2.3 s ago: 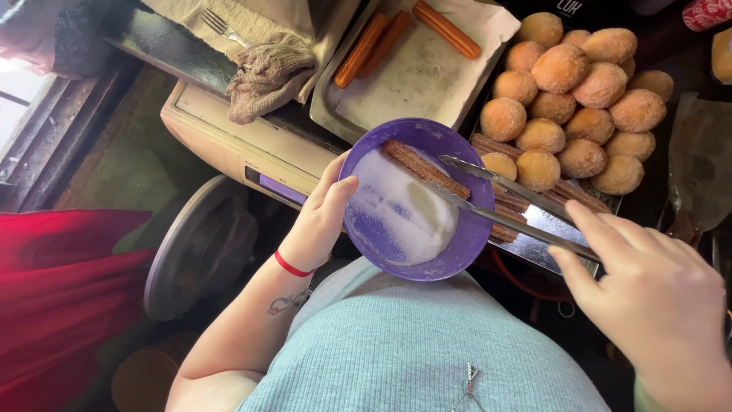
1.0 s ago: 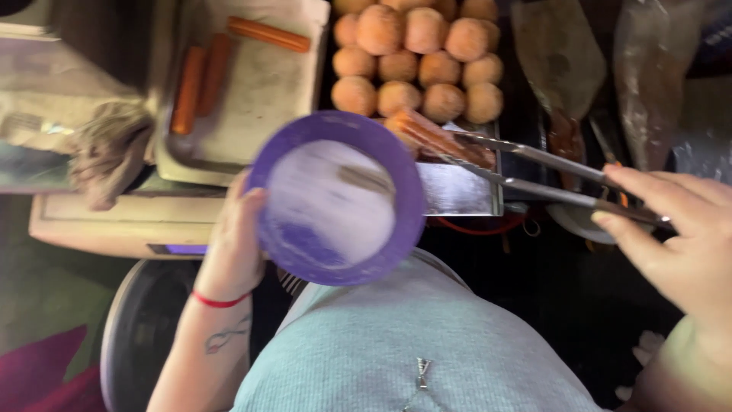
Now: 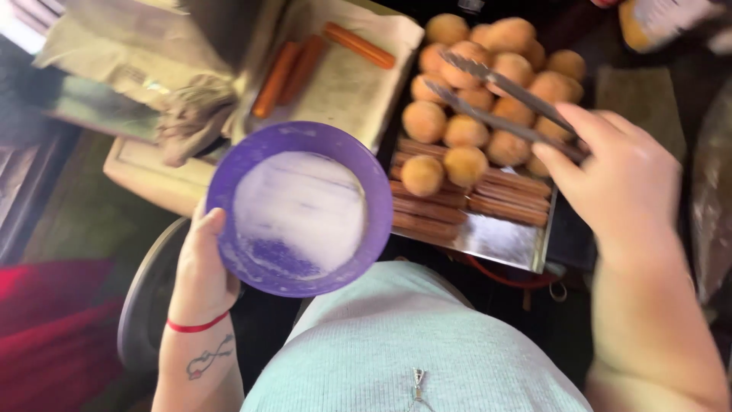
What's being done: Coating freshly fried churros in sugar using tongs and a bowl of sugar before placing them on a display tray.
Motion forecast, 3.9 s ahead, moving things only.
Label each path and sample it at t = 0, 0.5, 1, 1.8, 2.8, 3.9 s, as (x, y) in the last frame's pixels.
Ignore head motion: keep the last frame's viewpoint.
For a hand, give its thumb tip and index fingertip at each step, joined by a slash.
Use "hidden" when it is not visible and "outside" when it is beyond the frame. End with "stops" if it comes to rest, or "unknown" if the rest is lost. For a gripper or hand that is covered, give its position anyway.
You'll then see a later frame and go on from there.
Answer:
purple bowl of sugar: (299, 208) (271, 221) (274, 201) (311, 210) (378, 215) (284, 162)
metal tongs: (512, 108) (428, 57) (466, 107) (409, 206) (477, 234) (605, 248)
fried churro: (359, 45) (362, 40) (358, 58) (329, 181) (397, 191) (507, 224)
left hand: (221, 212)/(231, 176) (190, 221)/(209, 184) (190, 202)/(208, 161) (233, 202)/(252, 175) (309, 186)/(328, 163) (207, 173)/(217, 144)
right hand: (545, 147)/(561, 104) (447, 77)/(454, 53) (516, 162)/(521, 111) (445, 235)/(449, 194) (511, 266)/(521, 233) (637, 277)/(646, 240)

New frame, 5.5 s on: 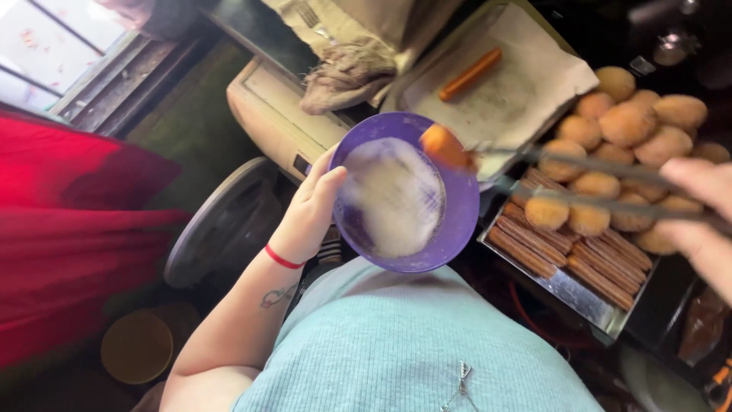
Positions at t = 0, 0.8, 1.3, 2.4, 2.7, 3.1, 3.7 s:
purple bowl of sugar: (405, 192) (464, 220) (474, 219) (537, 238) (552, 247) (537, 243) (499, 156)
metal tongs: (589, 183) (586, 236) (564, 256) (615, 297) (649, 304) (696, 335) (675, 349)
fried churro: (450, 151) (454, 222) (470, 213) (509, 235) (555, 221) (589, 233) (577, 287)
left hand: (339, 168)/(351, 142) (404, 180)/(417, 159) (418, 178)/(432, 159) (496, 186)/(500, 169) (514, 191)/(522, 176) (489, 197)/(498, 186) (461, 125)/(448, 120)
right hand: (665, 226)/(672, 163) (629, 258)/(633, 233) (611, 289)/(621, 254) (656, 339)/(673, 305) (689, 349)/(719, 318) outside (709, 382)/(719, 359)

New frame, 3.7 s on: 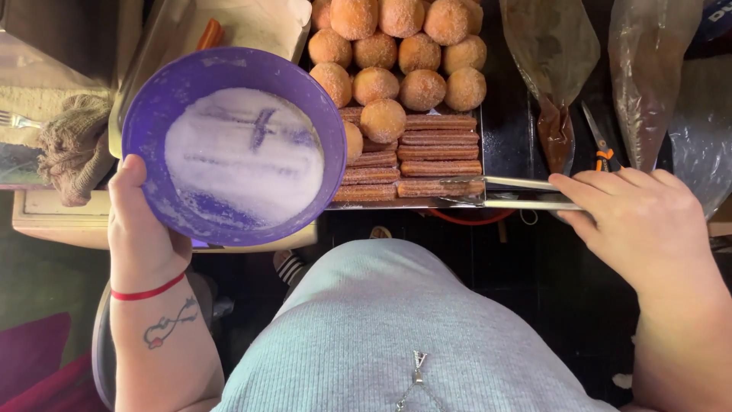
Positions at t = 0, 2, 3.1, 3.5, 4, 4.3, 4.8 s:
purple bowl of sugar: (234, 147) (164, 207) (227, 213) (234, 206) (241, 205) (272, 195) (254, 174)
metal tongs: (528, 193) (271, 62) (315, 175) (304, 220) (348, 169) (375, 169) (557, 192)
fried churro: (209, 37) (167, 76) (236, 181) (228, 235) (249, 174) (279, 162) (449, 182)
left hand: (131, 161)/(158, 149) (57, 221)/(68, 187) (126, 218)/(160, 186) (131, 209)/(170, 179) (141, 200)/(178, 170) (174, 184)/(202, 159) (149, 164)/(189, 154)
right hand: (567, 203)/(561, 179) (338, 120)/(307, 58) (359, 182)/(346, 139) (350, 222)/(333, 187) (392, 182)/(384, 136) (419, 179)/(413, 142) (604, 213)/(603, 176)

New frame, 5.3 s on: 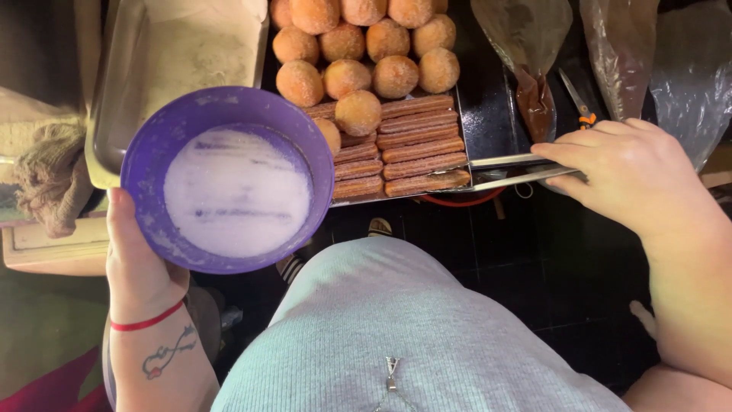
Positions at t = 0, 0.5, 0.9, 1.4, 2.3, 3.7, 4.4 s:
purple bowl of sugar: (226, 180) (176, 181) (98, 164) (299, 148) outside stops
metal tongs: (515, 171) (518, 146) (449, 124) (464, 122) (653, 92) outside (438, 21)
left hand: (113, 189)/(153, 167) (57, 210)/(99, 166) outside/(5, 186) (211, 163)/(241, 149) outside (320, 211)/(333, 191) outside
right hand: (550, 173)/(543, 150) (557, 188)/(566, 139) (472, 192)/(487, 146) (471, 206)/(506, 149) (624, 153)/(672, 131) (550, 43)/(574, 14) (212, 9)/(247, 127)

